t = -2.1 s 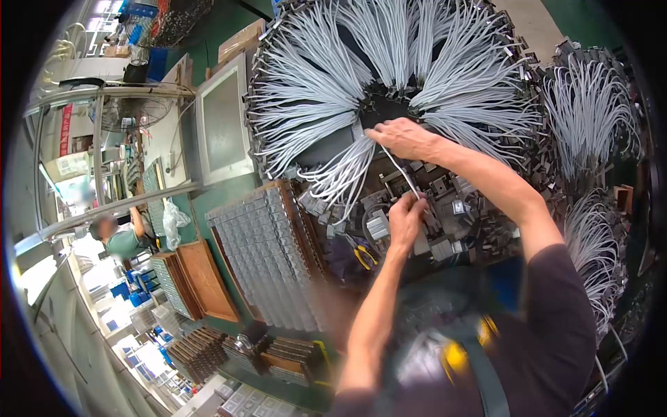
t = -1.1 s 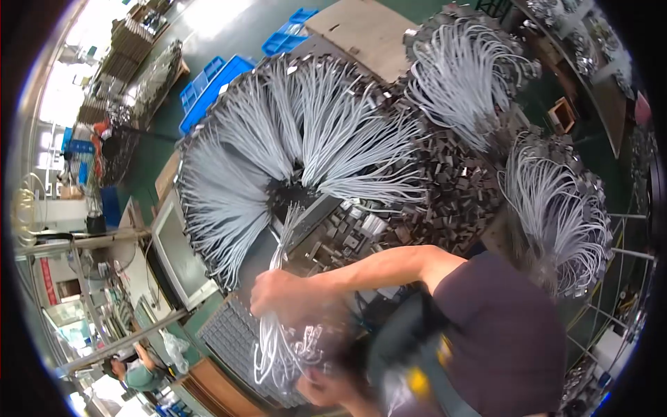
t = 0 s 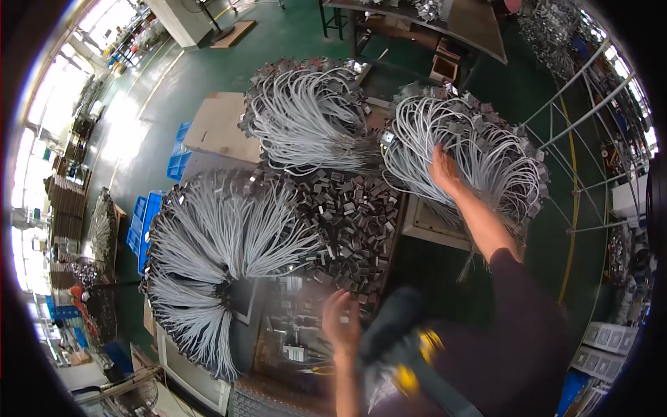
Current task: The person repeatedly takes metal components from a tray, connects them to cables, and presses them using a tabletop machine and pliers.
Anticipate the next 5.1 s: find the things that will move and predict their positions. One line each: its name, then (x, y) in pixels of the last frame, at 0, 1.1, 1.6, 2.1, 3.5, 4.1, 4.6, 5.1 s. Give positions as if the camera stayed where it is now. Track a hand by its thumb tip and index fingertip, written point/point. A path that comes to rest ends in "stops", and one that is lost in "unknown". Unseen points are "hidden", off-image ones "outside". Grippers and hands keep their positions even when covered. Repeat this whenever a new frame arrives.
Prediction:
small bunch of white cables: (281, 265) (258, 265) (245, 276) (241, 294) hidden hidden hidden hidden
white cable with metal end: hidden hidden (261, 297) (257, 313) (253, 325) (253, 328) (254, 326) (255, 332)
small gray metal component: hidden hidden hidden hidden outside (292, 368) (302, 350) (306, 354)
left hand: (353, 302)/(347, 293) (321, 307)/(307, 302) (274, 287)/(269, 283) (269, 306)/(264, 303) outside (303, 368)/(286, 362) (313, 350)/(297, 341) (317, 355)/(305, 347)
right hand: (434, 161)/(439, 147) (276, 268)/(263, 255) (261, 278)/(255, 275) (269, 292)/(246, 282) (300, 337)/(298, 333) (302, 342)/(289, 340) (304, 341)/(290, 342) (303, 347)/(290, 346)

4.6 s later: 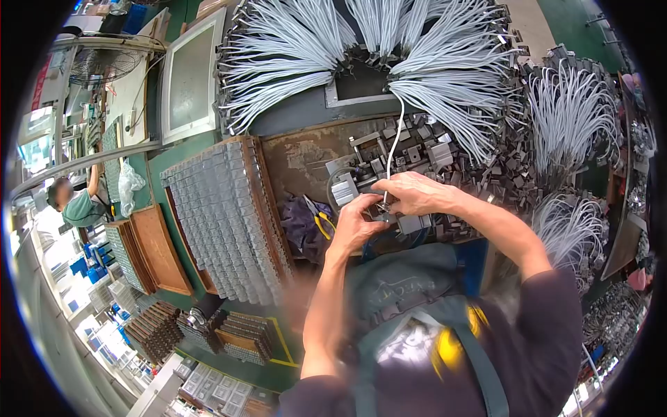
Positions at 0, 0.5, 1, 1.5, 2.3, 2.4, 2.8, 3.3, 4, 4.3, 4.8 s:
white cable with metal end: (396, 141) (395, 149) (401, 143) (409, 143) (403, 135) (401, 133) (401, 132) (400, 142) (400, 142) (400, 142) (365, 134)
white cable with metal end: hidden hidden hidden hidden hidden hidden hidden hidden (422, 149) (433, 140) (417, 137)
small gray metal component: (377, 211) (376, 219) (388, 214) (393, 210) (385, 186) (384, 182) (387, 180) (396, 185) (396, 185) (396, 185) (310, 162)
small gray metal component: hidden hidden hidden hidden hidden hidden hidden hidden (200, 272) (224, 217) (362, 180)
left hand: (388, 225)/(383, 197) (386, 235)/(378, 210) (392, 219)/(383, 205) (398, 213)/(390, 202) (394, 186)/(379, 179) (392, 182)/(378, 177) (392, 182)/(377, 172) (200, 270)/(189, 270) (201, 269)/(192, 266) (232, 221)/(215, 204) (362, 187)/(365, 158)
right hand: (395, 210)/(379, 190) (394, 217)/(376, 195) (391, 198)/(392, 195) (393, 197)/(396, 191) (403, 191)/(400, 179) (400, 188)/(396, 176) (476, 144)/(481, 144) (447, 161)/(447, 145) (431, 215)/(432, 203) (458, 215)/(442, 188) (417, 208)/(416, 187)

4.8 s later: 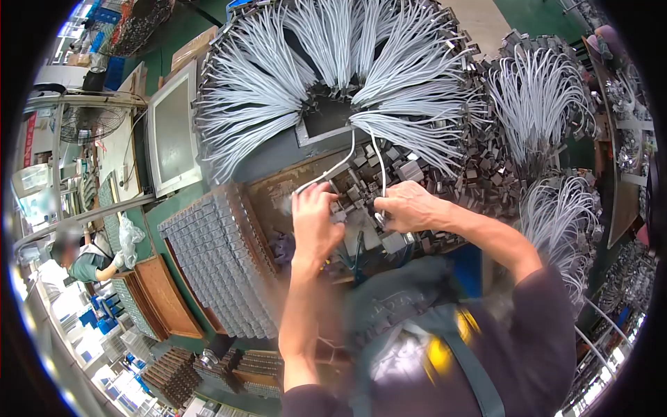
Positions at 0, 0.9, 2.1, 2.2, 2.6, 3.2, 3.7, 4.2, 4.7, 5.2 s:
white cable with metal end: (332, 169) (309, 168) stops
white cable with metal end: (380, 162) (374, 169) (373, 171) (374, 171) (375, 169) (365, 164) (367, 164) (367, 164) (367, 164) (312, 142)
white cable with metal end: hidden hidden hidden hidden hidden hidden (397, 149) (400, 159) (387, 161) (384, 162)
small gray metal component: (289, 202) (264, 171) stops
small gray metal component: (336, 212) (364, 234) (370, 234) (372, 232) (377, 213) (373, 205) (371, 210) (371, 210) (324, 190) (275, 169)
small gray metal component: hidden hidden hidden hidden hidden hidden (202, 305) (188, 309) (392, 204) (358, 217)
left hand: (335, 219)/(333, 192) (373, 247)/(370, 222) (377, 239)/(363, 224) (376, 235)/(363, 223) (377, 217)/(358, 210) (194, 302)/(186, 301) (207, 304)/(201, 296) (192, 305)/(182, 304) (394, 216)/(393, 190) (357, 230)/(359, 201)
right hand: (390, 229)/(386, 209) (378, 237)/(371, 221) (376, 218)/(376, 220) (376, 220)/(378, 217) (380, 227)/(385, 206) (381, 203)/(381, 190) (433, 178)/(441, 176) (436, 225)/(442, 209) (432, 228)/(416, 220) (399, 226)/(396, 209)

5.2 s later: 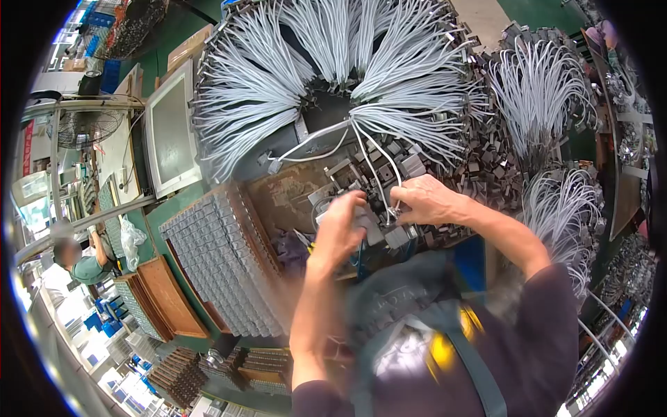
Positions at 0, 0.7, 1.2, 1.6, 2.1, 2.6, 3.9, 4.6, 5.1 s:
white cable with metal end: (312, 138) (304, 159) stops
white cable with metal end: (386, 157) (375, 168) (372, 167) (367, 157) (362, 155) (361, 162) (366, 165) (366, 165) hidden
small gray metal component: (361, 214) (375, 232) (377, 226) (378, 208) (373, 205) (369, 208) (282, 175) stops
small gray metal component: hidden hidden hidden hidden hidden hidden (213, 270) (366, 231) (361, 236)
left hand: (360, 226)/(361, 197) (386, 249)/(378, 222) (383, 229)/(375, 221) (366, 219)/(360, 213) (379, 238)/(379, 226) (335, 242)/(331, 231) (218, 272)/(203, 264) (363, 244)/(361, 217) (372, 250)/(367, 221)
right hand: (402, 221)/(399, 204) (388, 230)/(375, 209) (379, 221)/(384, 212) (383, 217)/(386, 198) (379, 212)/(378, 199) (380, 234)/(372, 200) (414, 221)/(412, 209) (389, 227)/(382, 214) (376, 232)/(366, 217)

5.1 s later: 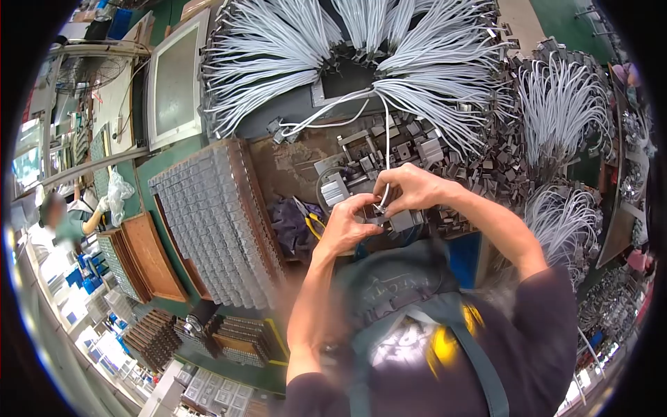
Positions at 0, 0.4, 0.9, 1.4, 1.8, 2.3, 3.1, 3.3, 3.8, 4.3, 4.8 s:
white cable with metal end: (388, 141) (385, 137) (391, 142) (392, 139) (386, 133) (331, 120) stops
white cable with metal end: hidden hidden hidden hidden hidden hidden (412, 132) (414, 137) (415, 131) (396, 140) (392, 139)
small gray metal component: (372, 214) (376, 223) (378, 216) (386, 198) (389, 183) (303, 161) stops
small gray metal component: hidden hidden hidden hidden hidden hidden (172, 263) (181, 230) (399, 177) (382, 220) (382, 226)
left hand: (381, 230)/(380, 199) (384, 233)/(373, 201) (379, 224)/(372, 206) (384, 202)/(379, 197) (350, 188)/(335, 180) (179, 259)/(173, 254) (175, 260)/(168, 259) (186, 233)/(172, 224) (406, 193)/(403, 165) (388, 238)/(385, 205) (392, 239)/(384, 210)
right hand: (390, 212)/(381, 195) (384, 203)/(383, 196) (381, 200)/(387, 197) (386, 223)/(395, 196) (397, 195)/(398, 175) (423, 139)/(426, 133) (425, 207)/(420, 185) (437, 221)/(439, 207) (452, 209)/(447, 193) (396, 224)/(385, 200) (390, 209)/(388, 200)

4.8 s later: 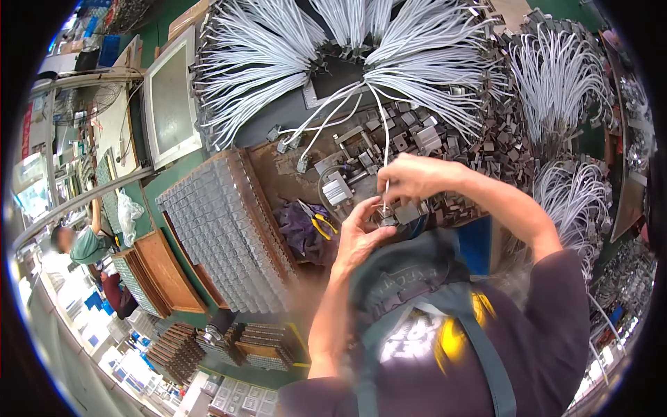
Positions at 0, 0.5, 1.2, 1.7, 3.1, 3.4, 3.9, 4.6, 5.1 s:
white cable with metal end: (386, 131) (388, 134) (393, 136) (395, 130) (388, 118) (387, 123) (387, 123) (330, 111) (321, 110)
white cable with metal end: hidden hidden hidden hidden hidden (428, 96) (398, 132) (398, 125) (388, 135)
small gray metal component: (387, 220) (386, 217) (384, 214) (390, 195) (386, 170) (386, 175) (386, 175) (295, 159) (286, 158)
small gray metal component: hidden hidden hidden hidden hidden (194, 265) (186, 244) (358, 188) (384, 213)
left hand: (396, 232)/(385, 204) (392, 228)/(377, 207) (393, 220)/(379, 202) (388, 195)/(383, 191) (198, 266)/(191, 257) (198, 261)/(193, 257) (191, 244)/(180, 238) (361, 195)/(361, 164) (391, 228)/(386, 198)
right hand: (389, 202)/(387, 193) (388, 199)/(393, 195) (396, 206)/(394, 192) (396, 225)/(401, 193) (387, 181)/(384, 163) (467, 127)/(472, 125) (434, 218)/(427, 203) (447, 196)/(428, 182) (398, 214)/(385, 195)

